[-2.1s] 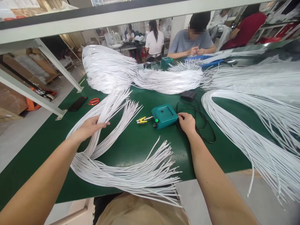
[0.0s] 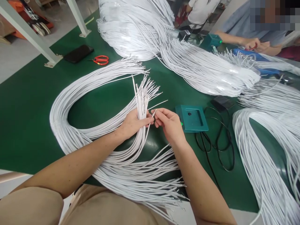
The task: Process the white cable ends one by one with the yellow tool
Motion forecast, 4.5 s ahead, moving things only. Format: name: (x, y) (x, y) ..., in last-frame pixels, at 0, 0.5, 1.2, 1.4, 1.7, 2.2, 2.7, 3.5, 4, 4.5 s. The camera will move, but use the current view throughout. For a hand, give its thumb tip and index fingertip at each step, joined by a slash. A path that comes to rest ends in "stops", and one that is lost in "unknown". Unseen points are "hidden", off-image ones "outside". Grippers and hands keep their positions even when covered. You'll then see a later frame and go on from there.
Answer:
single white cable: (148, 133) (149, 134) (150, 133) (150, 133) (150, 133) (147, 133) (147, 133) (146, 133) (146, 138) hidden
left hand: (154, 119)/(149, 116) (157, 121)/(153, 120) (155, 120)/(154, 108) (155, 120)/(155, 108) (154, 120)/(156, 110) (151, 118)/(151, 109) (152, 118)/(152, 109) (151, 116)/(150, 109) (152, 119)/(151, 111) (157, 122)/(154, 119)
right hand: (155, 110)/(154, 113) (164, 104)/(156, 115) (160, 107)/(154, 113) (158, 109)/(154, 113) (154, 111)/(153, 115) (160, 111)/(158, 110) (163, 116)/(160, 113) (166, 114)/(162, 109) (149, 134)/(152, 143) (154, 114)/(156, 118)

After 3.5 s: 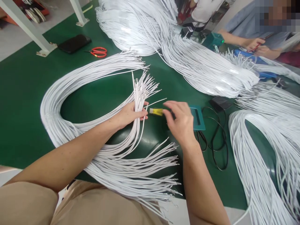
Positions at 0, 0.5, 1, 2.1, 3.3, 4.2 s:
left hand: (149, 112)/(148, 105) (150, 115)/(149, 108) (155, 118)/(152, 116) (157, 121)/(154, 118) (154, 115)/(150, 113) (156, 118)/(151, 117)
right hand: (164, 111)/(161, 106) (145, 130)/(149, 140) (152, 110)/(154, 114) (159, 103)/(155, 113) (164, 105)/(157, 108) (156, 108)/(154, 110)

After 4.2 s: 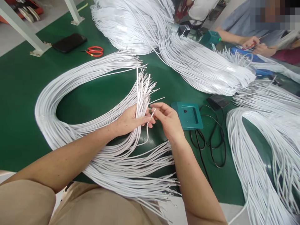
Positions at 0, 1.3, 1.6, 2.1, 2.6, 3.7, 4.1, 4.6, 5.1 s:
single white cable: (148, 133) (146, 132) (146, 133) (146, 132) (144, 131) (152, 141) stops
left hand: (154, 118)/(149, 116) (149, 116)/(149, 106) (149, 116)/(148, 106) (149, 116)/(148, 107) (147, 114)/(146, 104) (155, 122)/(150, 118) (153, 116)/(146, 112) (153, 119)/(147, 116) (152, 117)/(148, 112)
right hand: (153, 107)/(152, 109) (160, 111)/(158, 110) (162, 112)/(159, 112) (162, 110)/(160, 111) (168, 106)/(167, 101) (156, 107)/(157, 110) (153, 109)/(151, 111) (155, 104)/(154, 113) (157, 107)/(152, 111)

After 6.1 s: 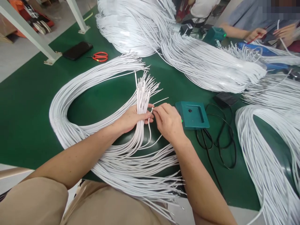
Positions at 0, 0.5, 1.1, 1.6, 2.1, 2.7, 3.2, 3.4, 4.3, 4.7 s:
single white cable: (150, 131) (150, 130) (150, 131) (152, 124) hidden hidden hidden hidden hidden hidden
left hand: (154, 114)/(153, 107) (153, 114)/(151, 106) (152, 115)/(151, 107) (152, 111)/(150, 104) (158, 121)/(155, 117) (157, 116)/(152, 114) (159, 120)/(154, 118) (158, 118)/(152, 116) (154, 115)/(153, 106) (153, 116)/(152, 106)
right hand: (157, 111)/(155, 112) (166, 111)/(162, 113) (177, 105)/(178, 97) (144, 137)/(145, 143) (157, 107)/(158, 111) (157, 106)/(156, 113) (160, 103)/(158, 111) (161, 104)/(157, 111) (163, 110)/(160, 109) (166, 111)/(161, 110)

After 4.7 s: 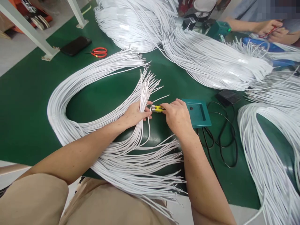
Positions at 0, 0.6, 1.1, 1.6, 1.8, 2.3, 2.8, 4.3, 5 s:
single white cable: (150, 129) (149, 129) (150, 122) hidden hidden hidden hidden hidden hidden
left hand: (153, 114)/(152, 104) (152, 115)/(152, 106) (152, 112)/(151, 107) (156, 118)/(151, 110) (156, 117)/(151, 111) (157, 118)/(151, 112) (156, 116)/(154, 106) (152, 114)/(151, 105) (152, 113)/(151, 107)
right hand: (167, 109)/(161, 108) (176, 104)/(179, 94) (141, 137)/(144, 141) (154, 108)/(154, 110) (155, 107)/(155, 111) (158, 101)/(154, 109) (158, 104)/(154, 109) (176, 103)/(179, 95) (148, 131)/(151, 140)

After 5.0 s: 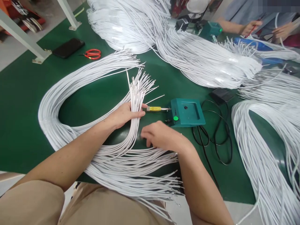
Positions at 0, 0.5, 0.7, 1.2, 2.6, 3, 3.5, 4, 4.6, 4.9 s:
single white cable: hidden (144, 129) (145, 130) (145, 131) (146, 132) (146, 132) (145, 131) (146, 131) (144, 131) (144, 123)
left hand: (146, 113)/(146, 107) (150, 116)/(145, 114) (150, 116)/(144, 113) (152, 114)/(142, 112) (151, 115)/(153, 107) (150, 114)/(152, 104) (148, 114)/(147, 104) (148, 114)/(147, 105) (146, 113)/(145, 103) (147, 112)/(145, 106)
right hand: (143, 132)/(146, 141) (151, 108)/(152, 114) (149, 107)/(150, 110) (151, 105)/(151, 108) (152, 108)/(152, 111) (152, 104)/(150, 108) (159, 110)/(157, 109) (162, 107)/(158, 110) (169, 104)/(168, 96) (137, 135)/(141, 138)

